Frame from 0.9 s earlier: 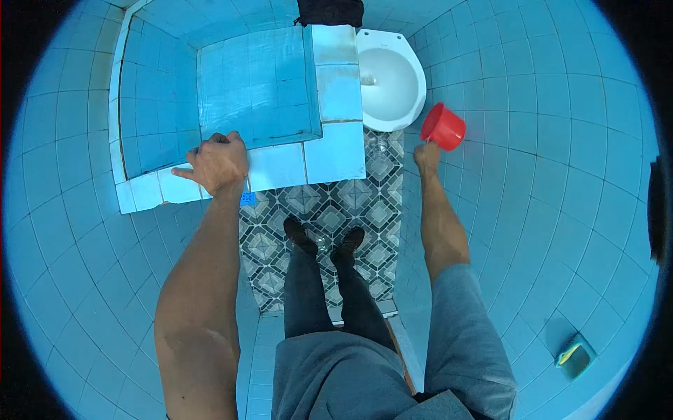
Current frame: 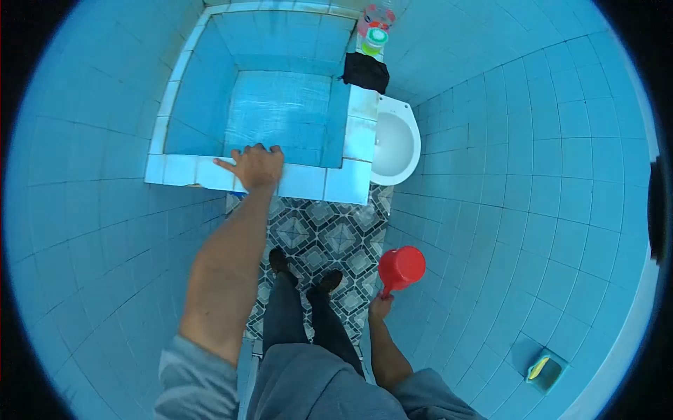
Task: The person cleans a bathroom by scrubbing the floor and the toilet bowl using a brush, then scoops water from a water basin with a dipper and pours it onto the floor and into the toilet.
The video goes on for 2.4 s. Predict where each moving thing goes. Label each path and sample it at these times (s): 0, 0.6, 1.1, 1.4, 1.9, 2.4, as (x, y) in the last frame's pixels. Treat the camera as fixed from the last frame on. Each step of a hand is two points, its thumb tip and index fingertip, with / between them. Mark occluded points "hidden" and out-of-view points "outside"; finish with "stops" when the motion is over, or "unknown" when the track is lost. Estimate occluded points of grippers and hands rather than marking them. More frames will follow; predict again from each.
red plastic water dipper: (402, 269) (390, 256) (188, 272) (163, 264) (182, 227) (260, 128)
left hand: (269, 147)/(260, 156) (234, 190)/(239, 181) (210, 303)/(231, 291) (200, 291)/(213, 280) (211, 261)/(221, 254) (266, 176)/(275, 177)
right hand: (381, 288)/(387, 293) (369, 299)/(372, 293) (222, 318)/(229, 314) (222, 300)/(227, 289) (370, 92)/(374, 85) (381, 77)/(386, 74)

